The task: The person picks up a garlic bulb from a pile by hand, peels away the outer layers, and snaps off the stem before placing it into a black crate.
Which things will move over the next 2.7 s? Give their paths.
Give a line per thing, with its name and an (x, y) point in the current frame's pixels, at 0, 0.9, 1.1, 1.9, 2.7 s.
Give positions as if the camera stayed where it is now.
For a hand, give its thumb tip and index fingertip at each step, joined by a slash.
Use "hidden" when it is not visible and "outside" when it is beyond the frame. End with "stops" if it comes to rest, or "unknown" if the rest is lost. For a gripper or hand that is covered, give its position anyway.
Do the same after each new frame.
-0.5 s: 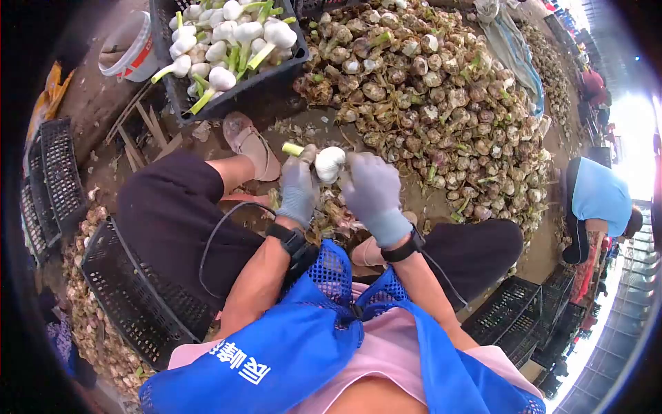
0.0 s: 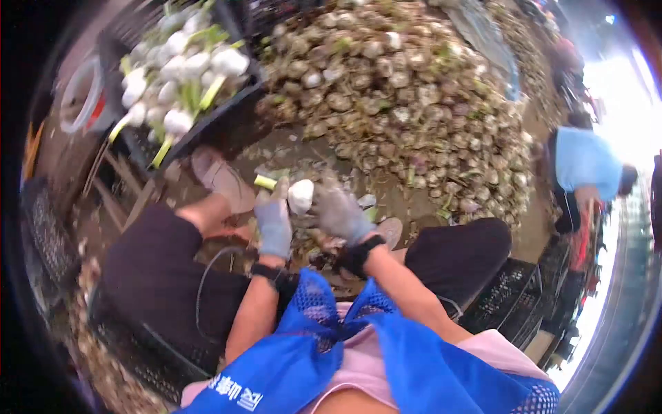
garlic bulb with brown outer skin: hidden (337, 174) (293, 195) (318, 192) (314, 200)
left hand: (282, 179)/(285, 179) (315, 176)/(317, 168) (274, 174)/(294, 174) (317, 198)/(314, 176) (300, 193)/(311, 193)
right hand: (316, 191)/(306, 197) (343, 176)/(333, 154) (353, 176)/(344, 153) (343, 188)/(334, 188) (335, 193)/(331, 192)

